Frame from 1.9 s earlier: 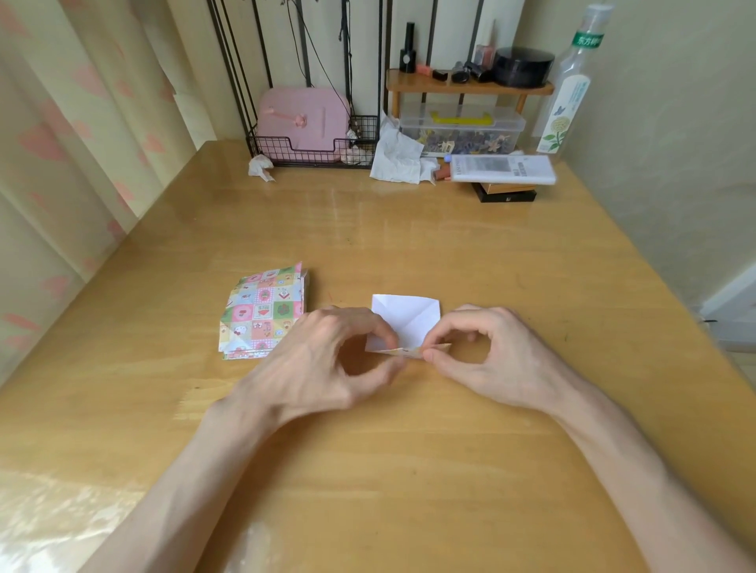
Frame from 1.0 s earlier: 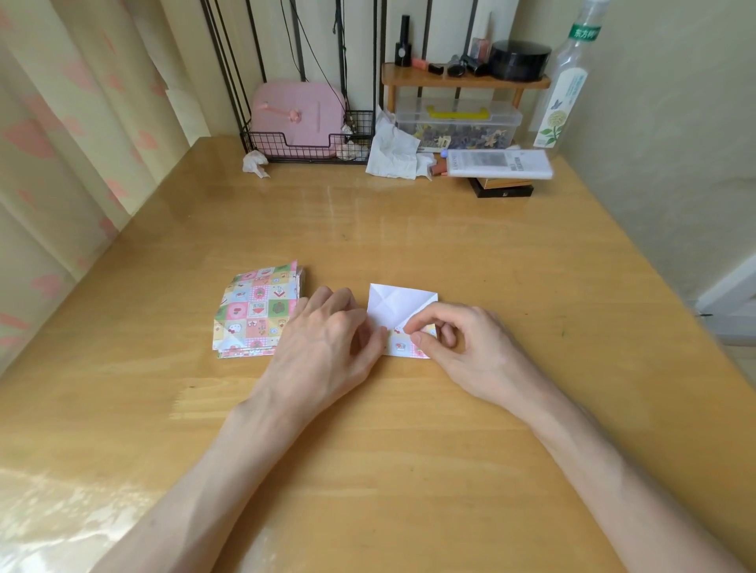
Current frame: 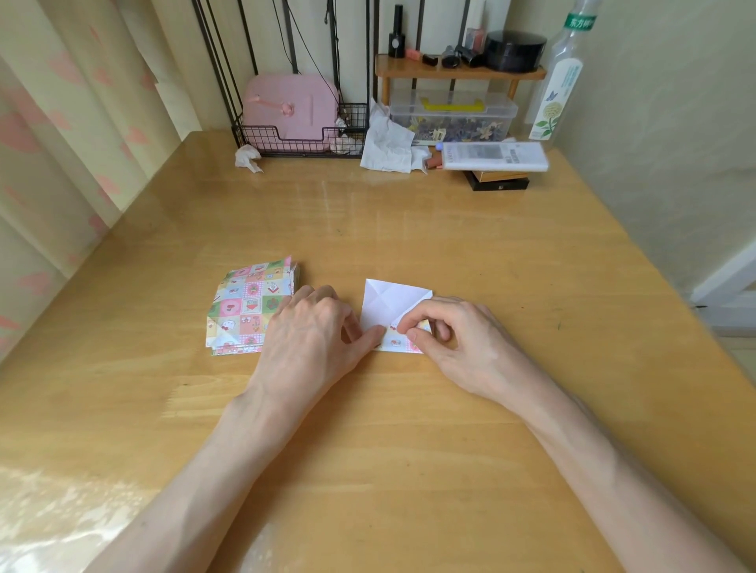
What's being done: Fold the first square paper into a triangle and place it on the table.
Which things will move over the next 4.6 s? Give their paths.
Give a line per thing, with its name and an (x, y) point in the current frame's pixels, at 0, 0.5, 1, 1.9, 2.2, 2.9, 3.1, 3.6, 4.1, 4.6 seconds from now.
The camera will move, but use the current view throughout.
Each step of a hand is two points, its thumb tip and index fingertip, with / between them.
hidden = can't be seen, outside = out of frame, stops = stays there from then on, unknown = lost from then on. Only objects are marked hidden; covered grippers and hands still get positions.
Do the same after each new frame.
left hand: (383, 324)/(353, 338) (380, 336)/(372, 334) (377, 339)/(376, 329) (363, 338)/(379, 327) (355, 332)/(381, 328) (347, 328)/(381, 330) (357, 326)/(382, 330) (384, 329)/(374, 332) (385, 334)/(384, 323) (388, 336)/(388, 321)
right hand: (412, 332)/(401, 334) (407, 334)/(399, 333) (388, 336)/(398, 334) (371, 335)/(394, 329) (370, 334)/(390, 332) (368, 336)/(394, 329) (373, 336)/(399, 320) (384, 337)/(409, 324) (403, 325)/(413, 320) (398, 326)/(407, 329)

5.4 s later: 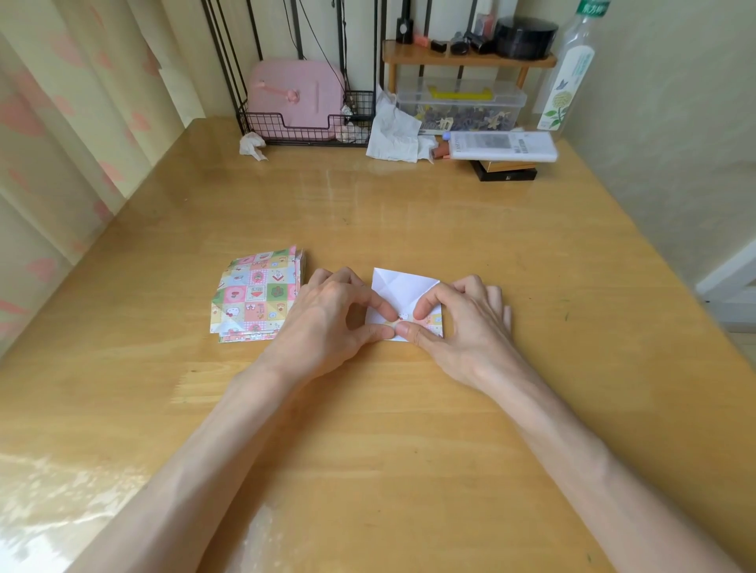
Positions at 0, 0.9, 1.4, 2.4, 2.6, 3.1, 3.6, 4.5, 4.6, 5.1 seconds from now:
patterned square origami paper: (405, 306) (406, 307) (406, 307) (405, 308) (406, 309) (406, 308) (407, 308) (405, 308) (404, 307) (412, 320)
left hand: (399, 329)/(398, 310) (397, 328)/(397, 310) (411, 330)/(396, 311) (400, 329)/(394, 312) (392, 327)/(391, 313) (394, 328)/(387, 317) (384, 329)/(387, 323) (377, 331)/(374, 315) (379, 332)/(366, 297) (370, 318)/(389, 310)
right hand: (395, 324)/(419, 318) (418, 336)/(429, 288) (416, 335)/(429, 288) (404, 331)/(423, 288) (402, 332)/(421, 289) (390, 331)/(420, 286) (386, 330)/(419, 287) (413, 328)/(426, 276) (413, 329)/(428, 266) (423, 295)/(426, 295)

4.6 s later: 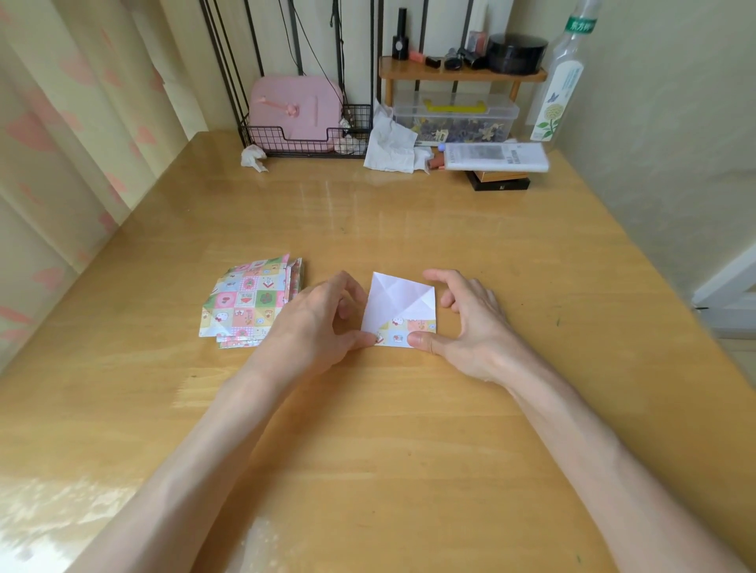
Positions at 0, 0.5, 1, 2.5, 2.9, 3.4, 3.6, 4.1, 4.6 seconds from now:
patterned square origami paper: (399, 313) (406, 326) (401, 327) (384, 325) stops
left hand: (375, 338)/(362, 304) (366, 324)/(384, 316) (429, 372)/(409, 308) (385, 326)/(380, 287) (386, 328)/(373, 299) (386, 323)/(370, 307) (388, 323)/(370, 305) (383, 326)/(383, 326) (375, 333)/(385, 325)
right hand: (408, 335)/(422, 274) (417, 302)/(420, 301) (425, 322)/(419, 277) (406, 328)/(428, 344) (405, 321)/(431, 338) (403, 315)/(430, 334) stops

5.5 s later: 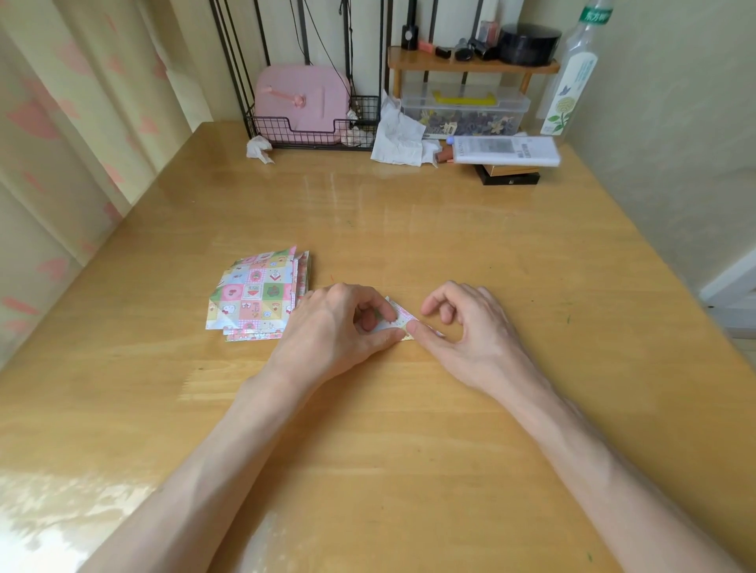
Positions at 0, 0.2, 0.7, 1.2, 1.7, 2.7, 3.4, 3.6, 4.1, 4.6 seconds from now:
patterned square origami paper: (392, 320) (392, 320) (393, 322) (395, 322) (398, 321) (387, 323) (389, 320) (384, 309) (387, 295) (388, 291)
left hand: (404, 330)/(387, 320) (404, 329)/(388, 319) (404, 330)/(388, 319) (423, 324)/(386, 321) (422, 322)/(389, 314) (367, 331)/(356, 322) (353, 333)/(348, 307) (372, 323)/(365, 270) (398, 305)/(386, 323) (384, 309)/(381, 320)
right hand: (411, 326)/(428, 316) (410, 325)/(424, 315) (421, 329)/(424, 312) (433, 334)/(428, 314) (421, 329)/(422, 311) (398, 321)/(417, 321) (397, 322)/(407, 310) (403, 313)/(410, 299) (391, 314)/(394, 325) (411, 301)/(421, 329)

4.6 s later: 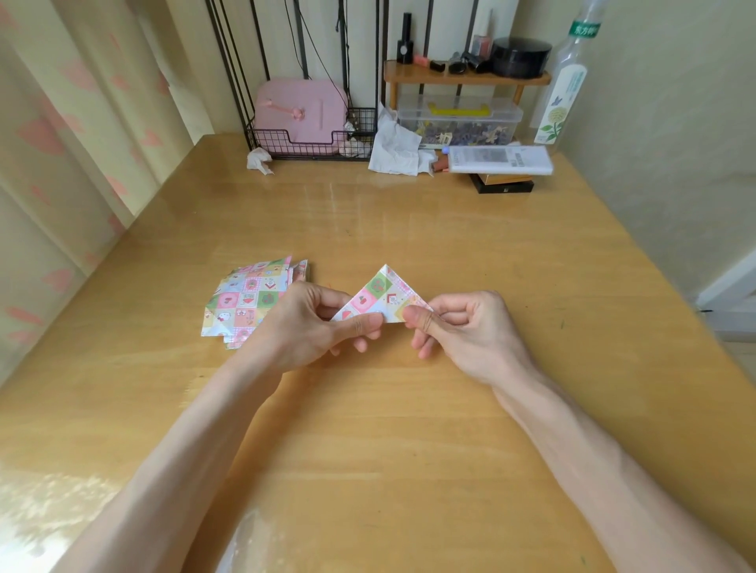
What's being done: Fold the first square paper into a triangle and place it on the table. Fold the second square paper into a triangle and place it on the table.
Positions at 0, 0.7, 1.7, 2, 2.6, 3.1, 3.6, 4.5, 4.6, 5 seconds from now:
patterned square origami paper: (384, 299) (386, 289) (383, 253) stops
patterned square origami paper: (247, 297) (247, 297) (247, 297) (247, 297) (254, 302) (259, 299) (248, 273) (401, 326) stops
left hand: (380, 316)/(377, 327) (370, 295)/(369, 314) (283, 241)/(293, 238) (234, 254)/(224, 238) (269, 286)/(215, 280) (275, 292)/(224, 288) (265, 252)/(263, 263) (309, 322)/(363, 303) (316, 329)/(367, 315) (344, 344)/(372, 336)
right hand: (406, 309)/(417, 335) (421, 296)/(416, 306) (408, 246)/(415, 245) (420, 238)/(424, 247) (369, 271)/(372, 278) (333, 313)/(331, 300) (358, 298)/(353, 289) (427, 339)/(406, 340) (424, 347)/(405, 341) (419, 356)/(422, 353)

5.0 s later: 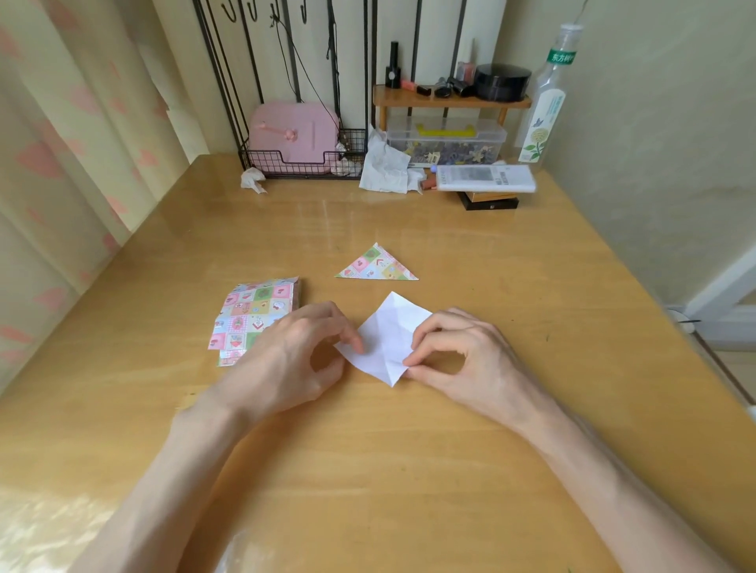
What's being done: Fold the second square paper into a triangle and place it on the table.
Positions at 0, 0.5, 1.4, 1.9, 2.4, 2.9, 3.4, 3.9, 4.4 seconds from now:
patterned square origami paper: (391, 338) (395, 338) (420, 323) (405, 332) (410, 349) (409, 347) (408, 335) (412, 323) (412, 327)
left hand: (334, 359)/(361, 351) (332, 346)/(341, 344) (403, 363)/(408, 338) (366, 352)/(374, 345) (388, 361)/(373, 365) (389, 347)/(357, 358) (344, 352)/(374, 345) (355, 351)/(368, 353) (326, 332)/(362, 328)
right hand: (408, 371)/(411, 367) (411, 363)/(411, 366) (423, 338)/(417, 339) (416, 359)/(421, 363) (399, 365)/(418, 371) (410, 343)/(410, 327) (433, 361)/(421, 362) (450, 348)/(433, 340) (461, 331)/(451, 322)

